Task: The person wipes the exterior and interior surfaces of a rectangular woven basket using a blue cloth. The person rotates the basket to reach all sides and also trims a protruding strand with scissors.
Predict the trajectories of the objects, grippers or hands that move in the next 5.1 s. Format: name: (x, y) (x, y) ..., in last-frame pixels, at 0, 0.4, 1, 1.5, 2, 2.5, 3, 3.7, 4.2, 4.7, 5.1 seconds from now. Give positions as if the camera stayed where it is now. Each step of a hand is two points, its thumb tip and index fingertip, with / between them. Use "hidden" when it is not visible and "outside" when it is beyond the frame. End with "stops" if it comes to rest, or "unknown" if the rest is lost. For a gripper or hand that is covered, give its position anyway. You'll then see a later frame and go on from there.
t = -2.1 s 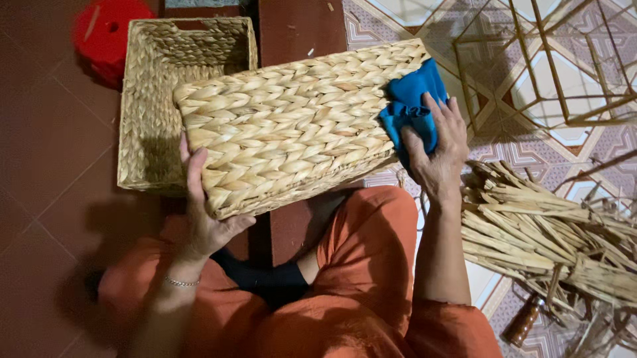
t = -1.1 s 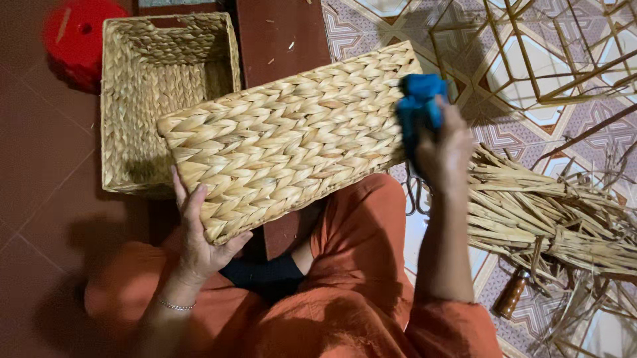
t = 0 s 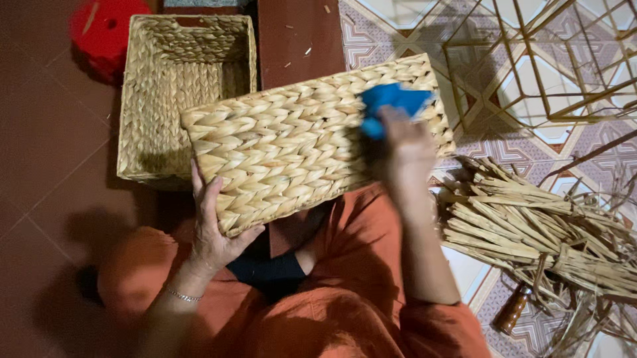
rectangular woven basket: (317, 142) (326, 139) (316, 134) (317, 134) (314, 130) (320, 153) (431, 94) (382, 133) (387, 143) (386, 152) (394, 155)
blue cloth: (391, 107) (268, 166) (369, 132) (255, 182) (463, 143) (461, 172) (595, 140) (359, 170) (365, 188) (488, 146) (322, 200)
left hand: (265, 226)/(215, 176) (264, 225)/(218, 170) (265, 222)/(187, 163) (262, 217)/(184, 166) (253, 224)/(185, 160) (224, 220)/(200, 171) (282, 139)/(263, 111) (196, 91)/(215, 59) (312, 93)/(297, 104) (309, 96)/(290, 115) (306, 107)/(288, 132)
right hand: (402, 145)/(386, 107) (287, 200)/(273, 175) (378, 168)/(367, 138) (281, 221)/(257, 191) (466, 135)/(477, 121) (467, 146)/(457, 145) (565, 171)/(595, 135) (336, 225)/(340, 178) (367, 238)/(361, 207) (452, 170)/(479, 145) (324, 254)/(317, 229)

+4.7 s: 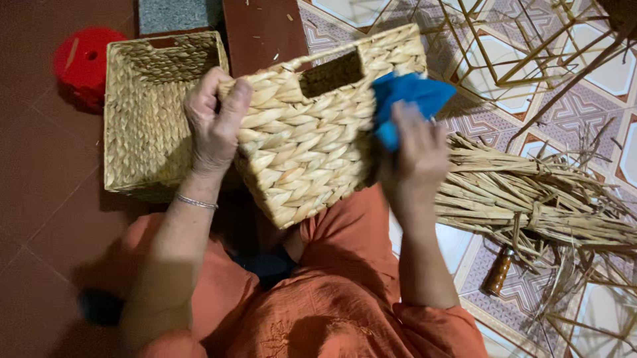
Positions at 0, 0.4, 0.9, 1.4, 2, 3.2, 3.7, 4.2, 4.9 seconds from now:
rectangular woven basket: (323, 124) (332, 128) (324, 137) (328, 137) (329, 151) (327, 141) (314, 114) (294, 123) (286, 111)
blue cloth: (406, 104) (267, 169) (417, 101) (257, 187) (456, 93) (430, 103) (261, 196) (420, 139) (310, 156)
left hand: (243, 82)/(233, 104) (244, 94)/(235, 120) (239, 92)/(227, 123) (240, 95)/(236, 120) (239, 114)/(229, 137) (239, 92)/(237, 122) (196, 62)/(195, 102) (195, 60)/(193, 97) (176, 56)/(177, 90)
right hand: (385, 132)/(397, 104) (279, 221)/(265, 193) (416, 123)/(428, 97) (269, 230)/(245, 205) (453, 107)/(475, 73) (428, 128)/(445, 100) (264, 240)/(250, 212) (423, 157)/(432, 121) (303, 186)/(303, 164)

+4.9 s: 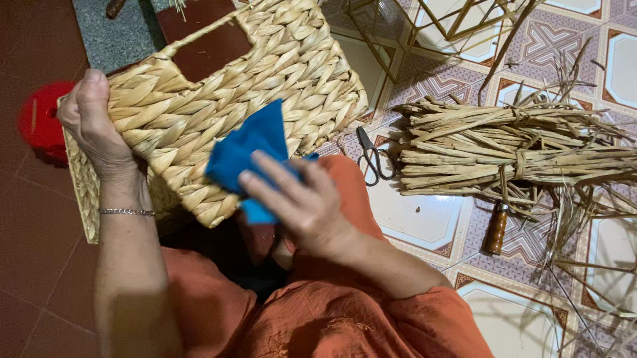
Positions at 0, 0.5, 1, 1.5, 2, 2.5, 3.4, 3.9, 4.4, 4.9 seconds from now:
rectangular woven basket: (237, 109) (236, 114) (229, 115) (225, 125) (233, 119) (247, 119) (252, 109) (255, 103) (247, 114) (232, 65)
blue cloth: (254, 157) (405, 108) (361, 113) (362, 120) (368, 111) (332, 77) (337, 67) (186, 190) (341, 80) (189, 157)
left hand: (94, 83)/(112, 118) (93, 73)/(113, 113) (80, 88)/(101, 120) (84, 107)/(107, 120) (98, 90)/(105, 126) (111, 80)/(128, 118) (123, 67)/(142, 106) (108, 71)/(134, 97) (113, 80)/(130, 114) (78, 37)/(102, 72)
right hand: (258, 190)/(245, 170) (412, 100)/(422, 77) (351, 111)/(359, 79) (348, 109)/(353, 93) (357, 94)/(362, 84) (328, 121)/(332, 77) (338, 101)/(336, 68) (209, 234)/(166, 216) (344, 100)/(343, 73) (200, 198)/(172, 184)

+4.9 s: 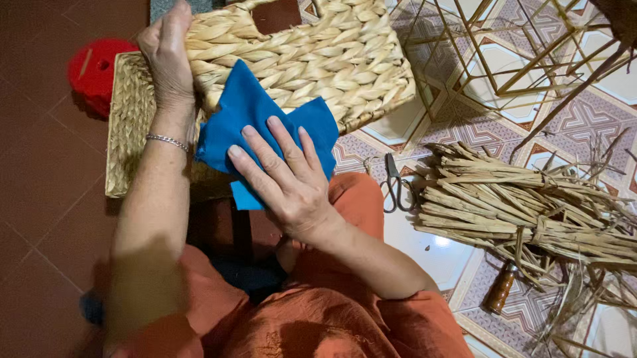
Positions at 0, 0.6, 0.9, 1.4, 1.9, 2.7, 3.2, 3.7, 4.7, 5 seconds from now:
rectangular woven basket: (299, 65) (274, 70) (278, 68) (254, 95) (251, 101) (247, 128) (248, 135) (250, 142) (243, 143) (238, 141)
blue cloth: (259, 131) (401, 70) (371, 126) (379, 120) (343, 78) (223, 166) (306, 134) (229, 152) (221, 174) (244, 155)
left hand: (180, 7)/(186, 42) outside/(171, 25) outside/(161, 11) (198, 154)/(202, 133) (173, 149)/(196, 135) (143, 178)/(159, 164) (171, 174)/(127, 144) (154, 193)/(122, 168) (123, 192)/(116, 166) (121, 191)/(110, 165)
right hand: (255, 171)/(239, 151) (404, 63)/(406, 44) (374, 101)/(372, 95) (378, 89)/(378, 77) (339, 87)/(335, 58) (233, 214)/(212, 178) (319, 163)/(302, 141) (236, 185)/(212, 161) (240, 210)/(205, 183) (266, 183)/(239, 168)

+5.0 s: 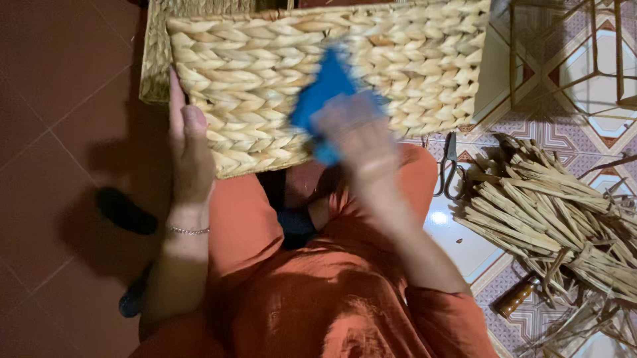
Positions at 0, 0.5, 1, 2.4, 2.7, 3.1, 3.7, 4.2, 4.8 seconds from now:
rectangular woven basket: (328, 80) (308, 95) (295, 93) (336, 86) (339, 79) (335, 84) (346, 87) (328, 77) (337, 70)
blue cloth: (330, 99) (444, 78) (441, 75) (438, 75) (443, 75) (449, 79) (272, 109) (484, 47) (341, 95)
left hand: (188, 108)/(174, 67) (223, 127)/(204, 105) (333, 161)/(337, 149) (264, 190)/(260, 188) (253, 186)/(237, 157) (225, 125)/(185, 89) (227, 128)/(200, 95) (223, 116)/(196, 82) (225, 111)/(201, 79)
right hand: (343, 140)/(321, 115) (429, 111)/(442, 78) (429, 113)/(439, 75) (428, 111)/(439, 82) (433, 112)/(444, 81) (435, 114)/(450, 81) (270, 157)/(243, 123) (471, 76)/(504, 41) (341, 136)/(324, 105)

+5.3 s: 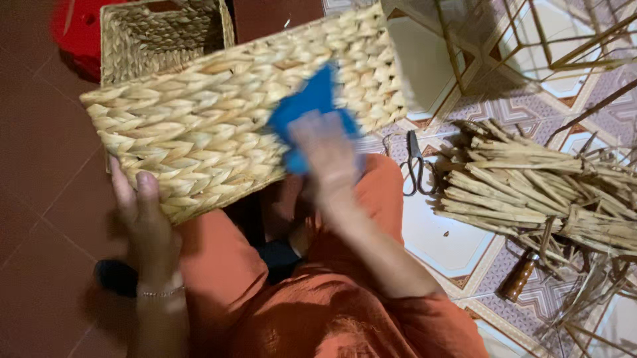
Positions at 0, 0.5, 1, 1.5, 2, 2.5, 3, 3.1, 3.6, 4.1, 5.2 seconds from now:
rectangular woven basket: (249, 111) (246, 112) (244, 103) (241, 102) (238, 111) (235, 105) (256, 134) (254, 139) (333, 103) (359, 97) (346, 114)
blue cloth: (311, 114) (316, 118) (287, 129) (355, 105) (357, 97) (306, 119) (410, 118) (414, 121) (511, 125) (446, 130) (461, 84)
left hand: (142, 173)/(116, 143) (140, 174)/(114, 143) (133, 167)/(110, 137) (135, 160)/(112, 126) (133, 166)/(106, 131) (130, 167)/(102, 138) (179, 195)/(149, 169) (178, 203)/(154, 177) (214, 158)/(200, 135) (218, 118)/(219, 120) (258, 65)/(253, 104)
right hand: (307, 148)/(288, 118) (330, 153)/(304, 125) (288, 167)/(268, 139) (358, 143)/(352, 115) (350, 145)/(347, 108) (309, 150)/(296, 130) (407, 97)/(403, 85) (408, 100)/(406, 84) (501, 136)/(519, 101) (429, 185)/(440, 146) (444, 121)/(477, 81)

